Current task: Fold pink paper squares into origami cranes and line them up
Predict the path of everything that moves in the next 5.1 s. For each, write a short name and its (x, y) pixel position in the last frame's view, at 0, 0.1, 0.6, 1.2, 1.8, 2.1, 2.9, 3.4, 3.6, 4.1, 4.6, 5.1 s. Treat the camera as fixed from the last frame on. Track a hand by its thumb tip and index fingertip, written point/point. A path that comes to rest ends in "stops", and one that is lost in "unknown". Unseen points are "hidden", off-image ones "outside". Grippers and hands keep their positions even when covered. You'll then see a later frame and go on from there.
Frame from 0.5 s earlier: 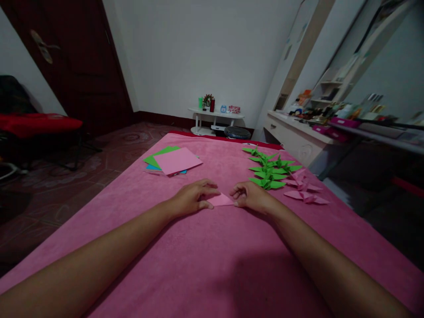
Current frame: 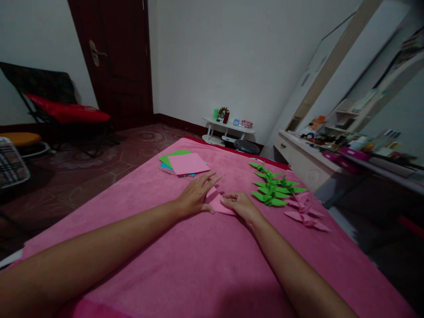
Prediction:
pink folded origami paper: (219, 202) (218, 202) (218, 203) (220, 192) (219, 195) (218, 197) (217, 183) stops
left hand: (216, 216)/(221, 177) (217, 217)/(221, 177) (216, 216)/(219, 175) (215, 201)/(212, 195) (215, 205)/(213, 208) (214, 210)/(213, 214) (218, 195)/(215, 200) (221, 198)/(219, 203) (219, 198)/(217, 202) stops
right hand: (220, 201)/(220, 202) (220, 201)/(220, 202) (219, 200)/(222, 198) (224, 194)/(223, 196) (223, 197)/(223, 202) (223, 199)/(223, 204) (217, 195)/(217, 202) (222, 195)/(220, 205) (225, 194)/(226, 202) (237, 189)/(233, 198) (219, 196)/(219, 205) (236, 190)/(232, 192)

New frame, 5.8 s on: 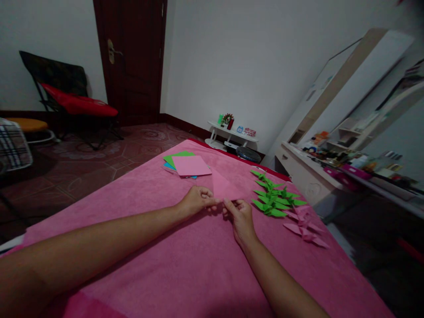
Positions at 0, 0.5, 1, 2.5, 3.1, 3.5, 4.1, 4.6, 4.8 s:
pink folded origami paper: (224, 189) (224, 189) (223, 189) (223, 225) (212, 229) (225, 219) (231, 179) (222, 188) (222, 194)
left hand: (222, 201)/(214, 203) (221, 201)/(216, 205) (220, 201)/(215, 205) (219, 186)/(220, 191) (228, 209)/(216, 215) (217, 195)/(205, 200) (225, 203)/(225, 201) (219, 194)/(217, 197) (218, 195)/(217, 201)
right hand: (226, 199)/(225, 204) (226, 200)/(225, 205) (221, 203)/(222, 211) (233, 210)/(236, 213) (223, 212)/(227, 217) (238, 205)/(238, 209) (237, 195)/(234, 195) (233, 199)/(231, 198) (238, 194)/(231, 191)

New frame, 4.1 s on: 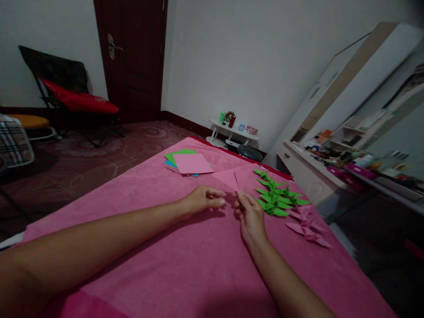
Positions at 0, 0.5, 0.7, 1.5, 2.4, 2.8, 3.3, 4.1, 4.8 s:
pink folded origami paper: (234, 178) (224, 186) (224, 193) (221, 196) (226, 203) (225, 203) (224, 205) (231, 209) (216, 212)
left hand: (227, 202)/(228, 199) (221, 193)/(219, 196) (220, 194)/(219, 199) (218, 192)/(211, 200) (223, 201)/(219, 211) (223, 200)/(217, 211) (221, 194)/(214, 204) (233, 213)/(235, 202) (215, 207)/(225, 208)
right hand: (240, 194)/(236, 194) (236, 197)/(233, 196) (241, 193)/(234, 190) (235, 194)/(231, 200) (238, 192)/(232, 207) (239, 193)/(232, 206) (229, 204)/(227, 200) (232, 207)/(227, 206) (224, 211)/(219, 207)

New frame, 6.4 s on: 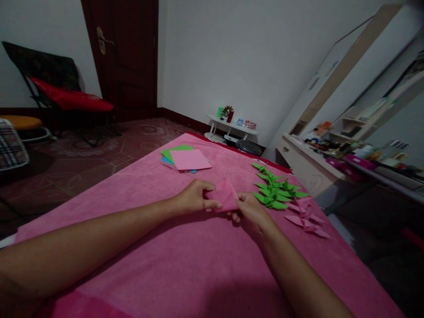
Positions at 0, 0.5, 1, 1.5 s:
pink folded origami paper: (224, 197) (220, 188) (220, 205) (222, 207)
left hand: (221, 207)/(216, 206) (219, 195)/(215, 197) (217, 213)/(214, 210) (216, 217)/(214, 214)
right hand: (226, 197)/(227, 209) (228, 193)/(231, 176) (220, 224)/(215, 222) (221, 226)/(218, 225)

